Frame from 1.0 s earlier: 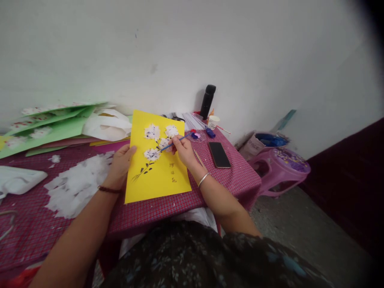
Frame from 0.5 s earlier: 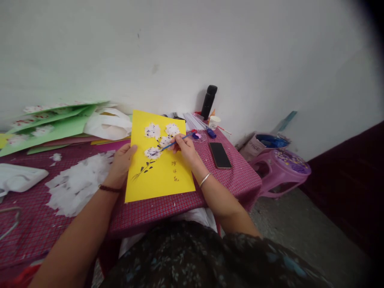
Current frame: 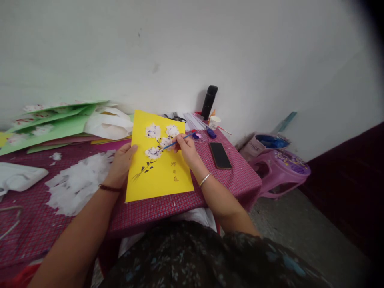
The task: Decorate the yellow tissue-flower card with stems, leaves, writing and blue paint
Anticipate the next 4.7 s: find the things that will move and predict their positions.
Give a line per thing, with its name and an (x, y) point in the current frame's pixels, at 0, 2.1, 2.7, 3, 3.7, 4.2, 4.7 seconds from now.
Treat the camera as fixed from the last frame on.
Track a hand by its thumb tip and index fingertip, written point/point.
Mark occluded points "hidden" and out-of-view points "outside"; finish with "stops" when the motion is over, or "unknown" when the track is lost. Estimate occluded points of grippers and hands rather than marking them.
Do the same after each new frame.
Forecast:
yellow tissue-flower card: (159, 157) (159, 156) (157, 154) (160, 153) (159, 135) (157, 139) (156, 138)
thin blue paintbrush: (176, 142) (198, 134) (197, 134) (195, 135) stops
right hand: (176, 134)/(173, 142) (192, 129)/(188, 130) (193, 131)/(188, 130) (191, 130)/(185, 131) (186, 133)/(184, 136) (185, 133)/(184, 135) unknown

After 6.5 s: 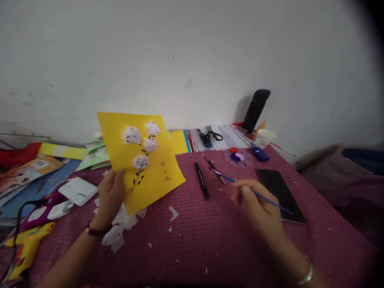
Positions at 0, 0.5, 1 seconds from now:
thin blue paintbrush: (250, 190) (257, 199) (259, 218)
right hand: (241, 185)/(234, 187) (251, 197)/(246, 201) (255, 213)/(245, 209)

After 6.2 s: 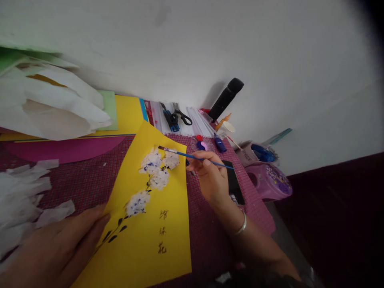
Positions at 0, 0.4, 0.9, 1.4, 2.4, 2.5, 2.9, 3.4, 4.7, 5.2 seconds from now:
yellow tissue-flower card: hidden hidden hidden (145, 210) hidden hidden hidden (139, 215) hidden (141, 222)
thin blue paintbrush: (196, 158) (189, 160) (188, 157) (185, 160) (182, 166) (178, 164) (181, 165) (187, 163) (207, 160) (213, 177)
right hand: (202, 160)/(196, 158) (196, 159)/(190, 159) (196, 157)/(191, 156) (194, 161)/(189, 160) (188, 166)/(184, 166) (186, 164)/(181, 163) (188, 165)/(184, 164) (195, 159)/(191, 161) (208, 151)/(209, 156) (217, 161)/(216, 170)

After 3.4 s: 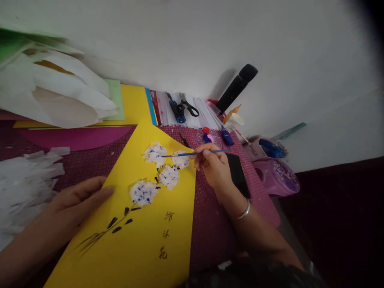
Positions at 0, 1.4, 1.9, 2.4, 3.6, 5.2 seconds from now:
yellow tissue-flower card: (145, 202) hidden (148, 209) (140, 209) hidden (143, 215)
thin blue paintbrush: (193, 154) (214, 152) (220, 169) (210, 155) (204, 159) (201, 159)
right hand: (202, 151)/(197, 152) (215, 143)/(216, 148) (225, 153)/(224, 162) (221, 146)/(215, 154) (211, 146)/(204, 156) (207, 151)/(205, 156)

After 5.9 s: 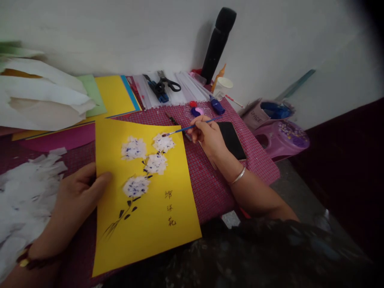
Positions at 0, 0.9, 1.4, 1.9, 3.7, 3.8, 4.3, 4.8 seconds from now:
right hand: (192, 120)/(191, 126) (190, 119)/(190, 126) (191, 121)/(190, 126) (187, 127)/(186, 131) (192, 125)/(190, 129) (193, 123)/(191, 127) (193, 118)/(191, 126) (190, 119)/(188, 129)

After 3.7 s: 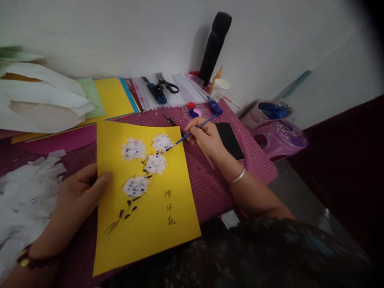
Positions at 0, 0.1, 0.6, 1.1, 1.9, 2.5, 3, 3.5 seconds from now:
right hand: (190, 126)/(188, 130) (191, 125)/(189, 128) (191, 119)/(189, 127) (187, 121)/(186, 130) (183, 125)/(183, 133) (180, 129)/(181, 137) (177, 133)/(177, 140) (176, 134)/(176, 141)

